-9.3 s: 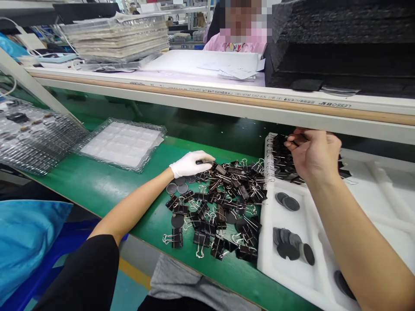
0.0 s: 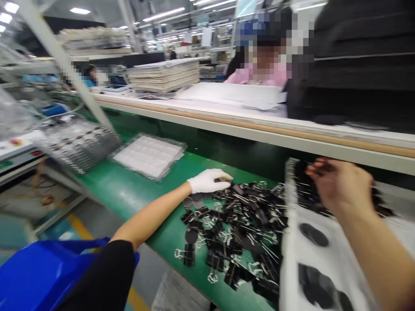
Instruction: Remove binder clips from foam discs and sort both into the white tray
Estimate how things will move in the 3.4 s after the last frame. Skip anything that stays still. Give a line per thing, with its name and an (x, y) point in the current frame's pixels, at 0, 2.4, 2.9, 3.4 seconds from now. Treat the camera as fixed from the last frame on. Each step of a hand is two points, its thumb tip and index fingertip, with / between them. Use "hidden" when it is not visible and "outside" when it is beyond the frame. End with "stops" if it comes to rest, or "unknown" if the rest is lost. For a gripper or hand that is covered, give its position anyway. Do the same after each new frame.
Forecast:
right hand: (324, 161)/(331, 160) (343, 143)/(321, 150) (331, 146)/(319, 152) (331, 150)/(321, 154)

